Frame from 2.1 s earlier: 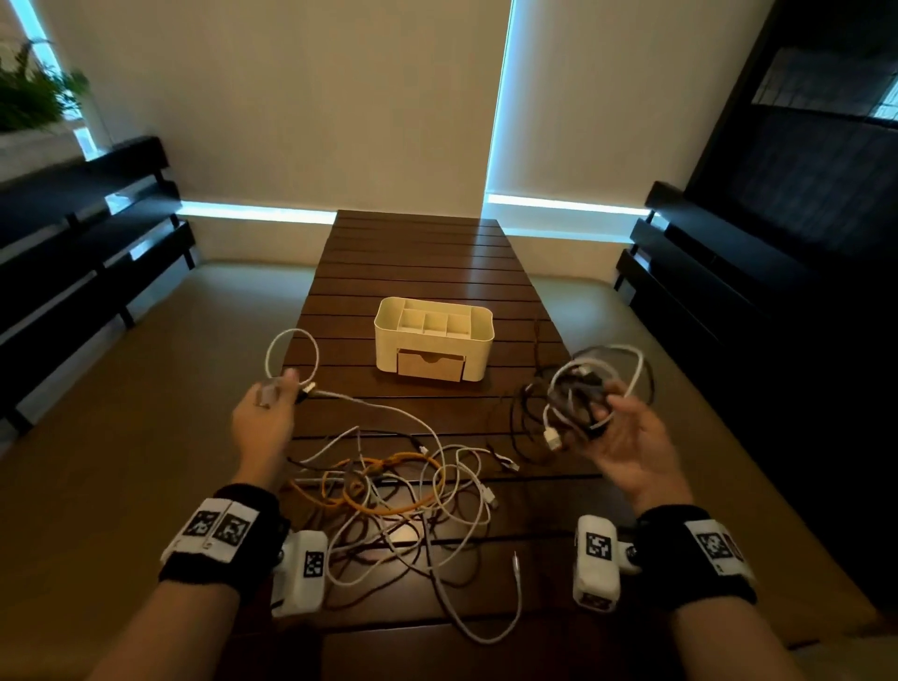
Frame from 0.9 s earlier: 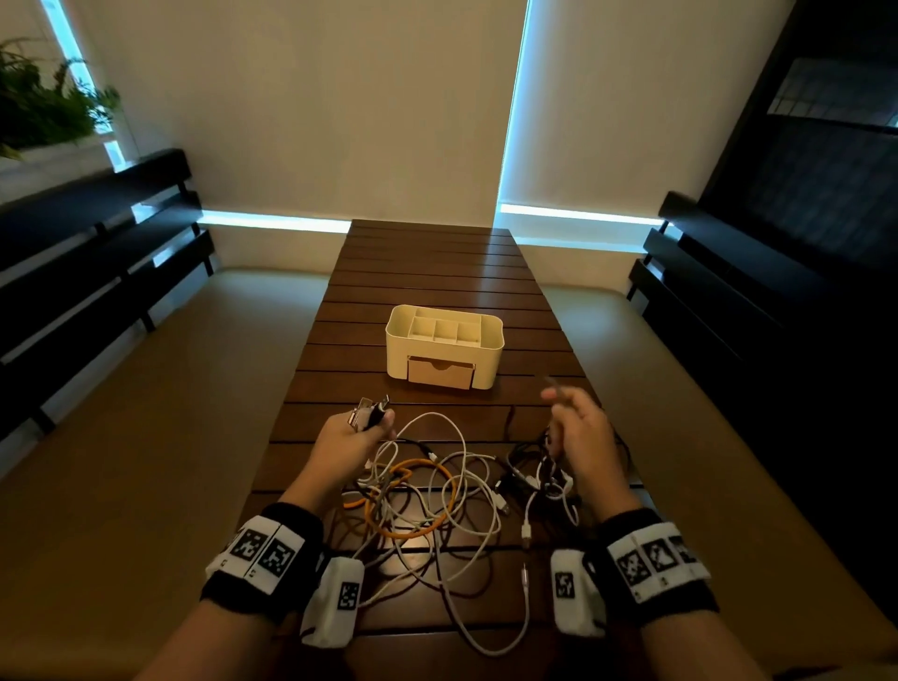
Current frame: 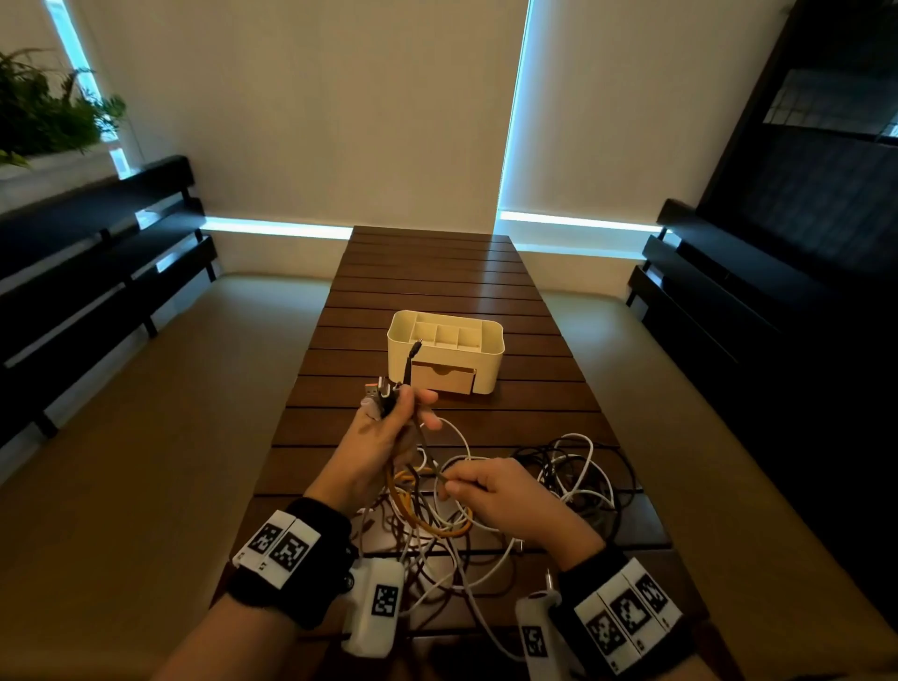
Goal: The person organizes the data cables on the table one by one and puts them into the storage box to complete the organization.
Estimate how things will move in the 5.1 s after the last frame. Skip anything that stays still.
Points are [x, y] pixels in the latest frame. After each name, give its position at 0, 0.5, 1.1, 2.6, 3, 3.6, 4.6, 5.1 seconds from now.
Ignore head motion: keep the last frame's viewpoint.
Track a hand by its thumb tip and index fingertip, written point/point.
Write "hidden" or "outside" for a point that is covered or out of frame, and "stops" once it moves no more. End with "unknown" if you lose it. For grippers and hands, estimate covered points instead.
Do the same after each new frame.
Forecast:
bunch of white and orange cables: [421, 506] [426, 503] [431, 506] [375, 489] [367, 491] [391, 483] [433, 461] [443, 482]
gray braided cable: [428, 456] [443, 485] [494, 444] [544, 415] [713, 357] [583, 354] [431, 329] [403, 410]
thick black cable: [564, 477] [564, 477] [564, 477] [544, 491] [530, 536] [518, 532] [534, 545] [530, 533]
white USB cable: [578, 472] [578, 472] [578, 472] [554, 509] [545, 572] [536, 580] [538, 535] [535, 525]
thin black cable: [610, 475] [610, 475] [610, 475] hidden [570, 432] [546, 429] [561, 405] [587, 423]
left hand: [412, 384]/[435, 394] [411, 380]/[430, 399] [464, 439]/[467, 425] [515, 448]/[525, 422] [459, 472]/[451, 489] [537, 431]/[537, 423] [385, 285]/[394, 292] [478, 378]/[475, 385]
right hand: [445, 481]/[434, 495] [456, 505]/[449, 512] [504, 448]/[507, 468] [527, 397]/[538, 394] [696, 284]/[725, 285] [567, 321]/[584, 315] [545, 436]/[550, 445] [550, 429]/[543, 432]

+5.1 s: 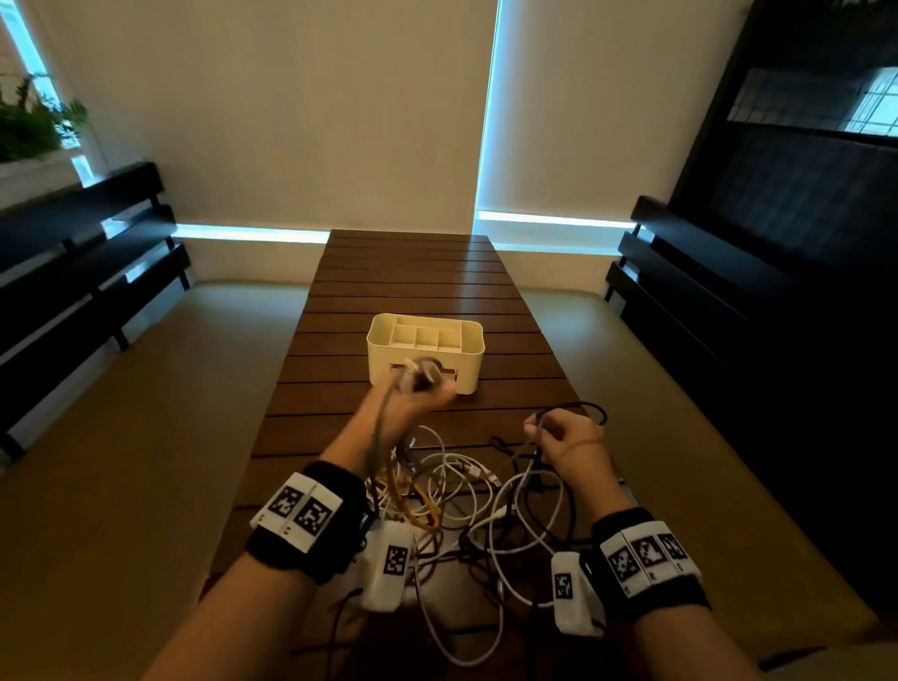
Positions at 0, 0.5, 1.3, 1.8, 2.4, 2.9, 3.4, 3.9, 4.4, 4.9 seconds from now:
bunch of white and orange cables: [424, 484] [372, 482] [411, 450] [415, 496] [411, 496] [404, 493] [402, 492] [412, 497] [404, 484] [371, 465]
gray braided cable: [382, 414] [456, 454] [357, 274] [411, 447] [422, 430] [450, 461] [407, 450] [440, 560] [437, 567] [414, 562]
thick black cable: [512, 531] [513, 517] [522, 554] [517, 523] [514, 522] [507, 525] [507, 525] [507, 525] [508, 524] [512, 511]
white USB cable: [516, 522] [517, 528] [529, 553] [514, 544] [514, 517] [507, 516] [507, 516] [507, 516] [504, 524] [512, 507]
thin black cable: [564, 418] [555, 404] [625, 475] [577, 424] [562, 445] [573, 454] [587, 476] [587, 476] [587, 476] [613, 484]
left hand: [456, 379]/[454, 385] [516, 423]/[512, 433] [353, 251]/[368, 259] [423, 398]/[407, 403] [393, 392]/[387, 395] [396, 403]/[400, 389] [392, 373]/[388, 394] [399, 397]/[388, 399] [382, 329]/[395, 345] [279, 287]/[293, 313]
right hand: [530, 426]/[523, 430] [504, 423]/[498, 386] [584, 452]/[580, 476] [558, 395]/[543, 402] [526, 467]/[519, 465] [532, 473]/[525, 471] [544, 512]/[517, 501] [531, 524]/[524, 525] [525, 505]/[514, 507] [545, 494]/[524, 491]

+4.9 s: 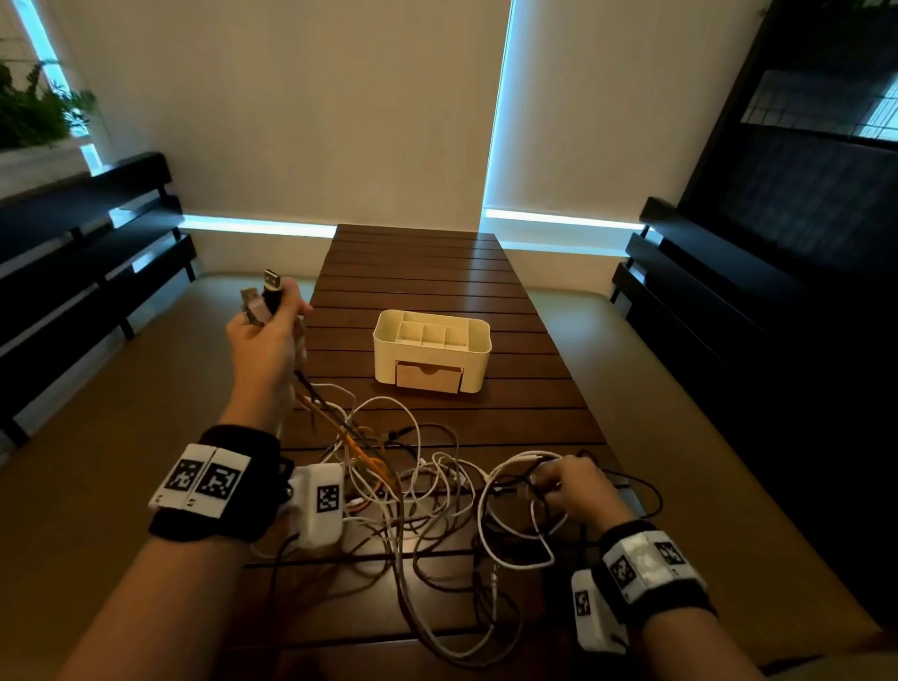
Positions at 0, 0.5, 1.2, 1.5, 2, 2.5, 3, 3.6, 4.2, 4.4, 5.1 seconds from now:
bunch of white and orange cables: [379, 463] [378, 476] [365, 463] [347, 469] [344, 476] [352, 481] [340, 478] [324, 481] [319, 481] [319, 481] [336, 489]
gray braided cable: [421, 562] [421, 563] [398, 565] [380, 555] [396, 552] [400, 559] [418, 573] [419, 557] [415, 560] [415, 559] hidden
thick black cable: [519, 513] [533, 471] [523, 508] [523, 508] [523, 508] [523, 508] [523, 508] [520, 512] [490, 518] [493, 512] [492, 500]
white USB cable: [519, 508] [540, 464] [527, 493] stops
thin black cable: [624, 489] [582, 471] [611, 494] stops
left hand: [290, 281]/[304, 308] [325, 308]/[335, 338] [234, 268]/[261, 297] [180, 288]/[209, 315] [173, 324]/[197, 350] [255, 331]/[267, 355] [419, 496]/[403, 514] [377, 508]/[376, 510] [396, 475]/[396, 471] [397, 480]/[400, 477] [450, 465]/[433, 489]
right hand: [551, 496]/[529, 492] [570, 440]/[558, 437] [415, 529]/[406, 507] [539, 424]/[529, 422] [739, 433]/[688, 448] [517, 397]/[509, 402] [419, 530]/[414, 537] [520, 488]/[516, 494] [534, 510]/[518, 511] [558, 628]/[520, 617] [497, 488]/[489, 498]

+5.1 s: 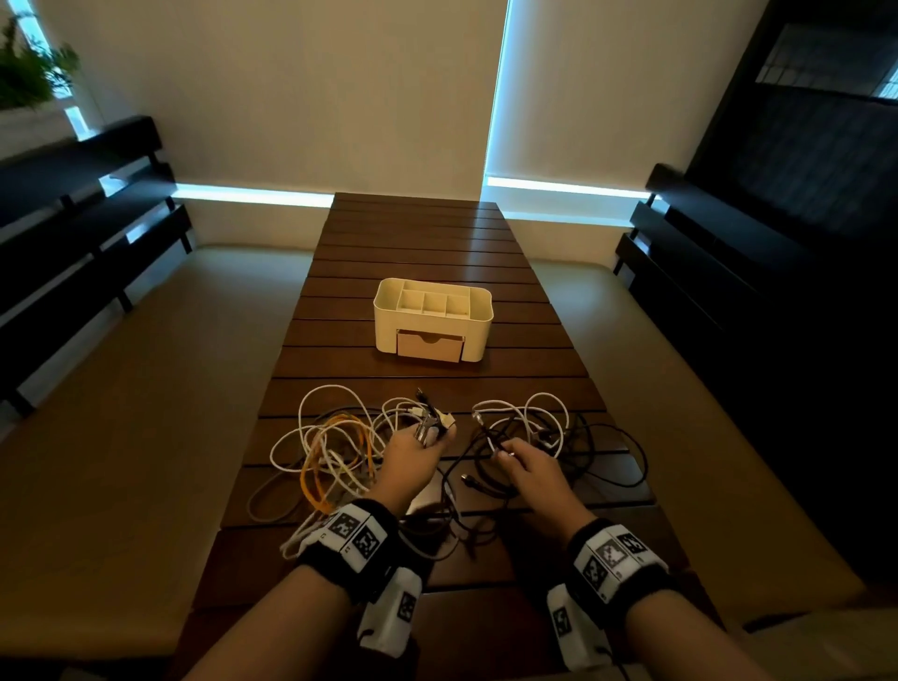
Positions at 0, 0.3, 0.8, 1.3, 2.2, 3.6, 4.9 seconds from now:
bunch of white and orange cables: [340, 452] [349, 451] [341, 448] [383, 437] [349, 426] [347, 432] [336, 440]
thick black cable: [494, 463] [489, 466] [461, 455] [458, 438] [473, 482] [472, 463] [590, 475]
white USB cable: [523, 424] [523, 424] [523, 424] [523, 424] [518, 456] [504, 426] [532, 363]
thin black cable: [606, 455] [606, 455] [606, 455] [606, 455] hidden hidden [537, 389]
left hand: [452, 429]/[435, 453] [473, 422]/[463, 412] [452, 397]/[449, 417] [331, 314]/[356, 352] [497, 373]/[492, 385] [490, 385]/[474, 395] [462, 401]/[442, 400]
right hand: [498, 452]/[491, 461] [464, 453]/[478, 480] [463, 460]/[455, 462] [511, 473]/[512, 487] [519, 400]/[510, 391] [516, 416]/[510, 411] [591, 357]/[593, 363]

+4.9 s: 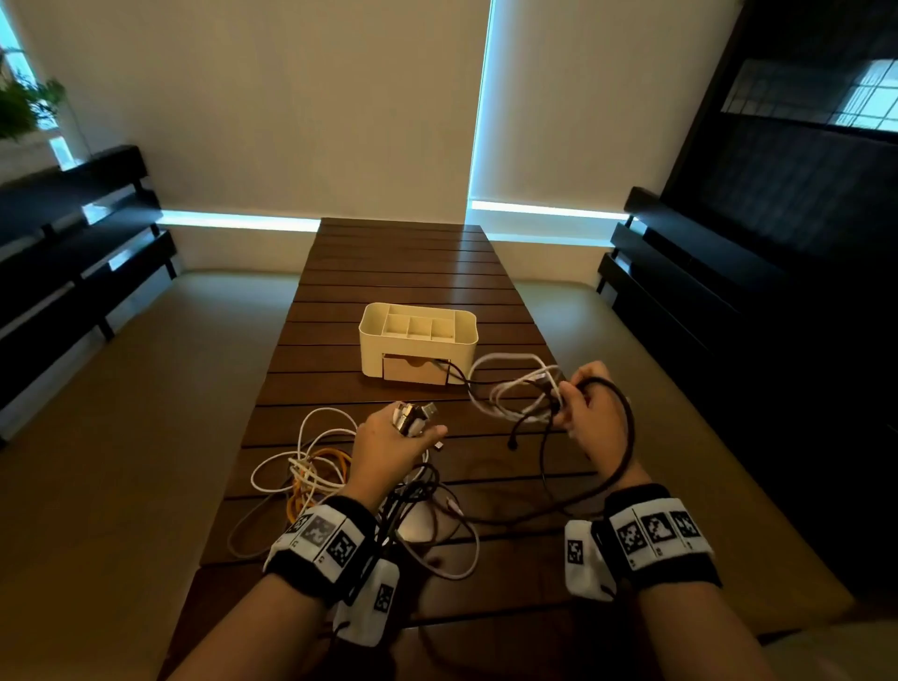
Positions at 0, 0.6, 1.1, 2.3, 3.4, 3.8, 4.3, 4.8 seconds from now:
thick black cable: [575, 498] [520, 448] [483, 462] [450, 512] [441, 514] stops
white USB cable: [515, 388] [511, 483] [521, 494] [540, 491] [481, 453] [507, 446] [511, 465] [513, 448]
thin black cable: [519, 414] [503, 436] [487, 459] stops
left hand: [447, 426]/[427, 426] [482, 448]/[484, 433] [436, 412]/[435, 407] [434, 431]/[435, 428] [385, 371]/[396, 409] [477, 446]/[466, 444] [478, 465]/[457, 422] [441, 410]/[431, 427]
right hand: [572, 380]/[575, 386] [558, 376]/[557, 381] [503, 392]/[491, 355] [514, 467]/[517, 465] [440, 464]/[452, 483] [460, 439]/[466, 449] [467, 444]/[462, 414] [479, 448]/[467, 423]

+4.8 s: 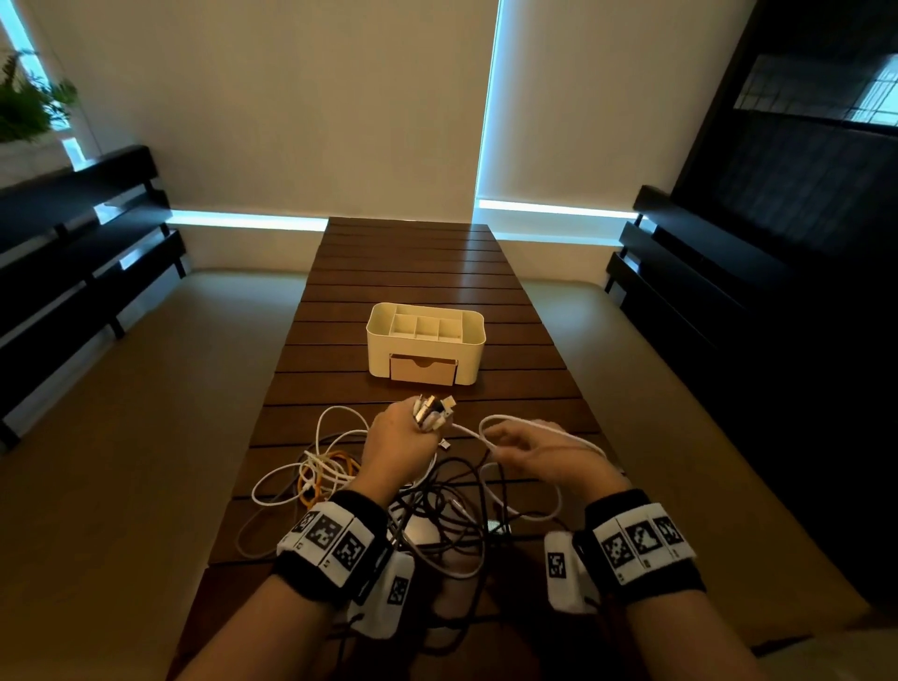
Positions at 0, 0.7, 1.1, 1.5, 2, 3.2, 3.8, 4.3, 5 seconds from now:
bunch of white and orange cables: [328, 472] [328, 473] [346, 475] [378, 485] [375, 473] [373, 476] [377, 476] [346, 478] [363, 480]
thick black cable: [452, 520] [460, 521] [452, 523] [451, 539] [445, 534] [444, 541] [443, 529] [434, 533] [427, 544]
white USB cable: [522, 452] [540, 430] [508, 431] [476, 476] [523, 442] [394, 435] hidden hidden hidden
thin black cable: [497, 465] [497, 465] [497, 465] [497, 465] [497, 465] [522, 455] [543, 434] [488, 424] [525, 383]
left hand: [449, 412]/[439, 429] [446, 399]/[432, 420] [414, 378]/[406, 399] [408, 354]/[400, 361] [398, 394]/[351, 400] [352, 441]/[344, 441] [388, 395]/[394, 383] [397, 403]/[408, 409] [377, 423]/[386, 439]
right hand: [487, 450]/[475, 425] [613, 387]/[642, 391] [555, 403]/[537, 410] [493, 452]/[486, 453] [558, 379]/[522, 394] [557, 470]/[547, 457] [556, 426]/[554, 431] [507, 440]/[510, 451] [642, 360]/[653, 361]

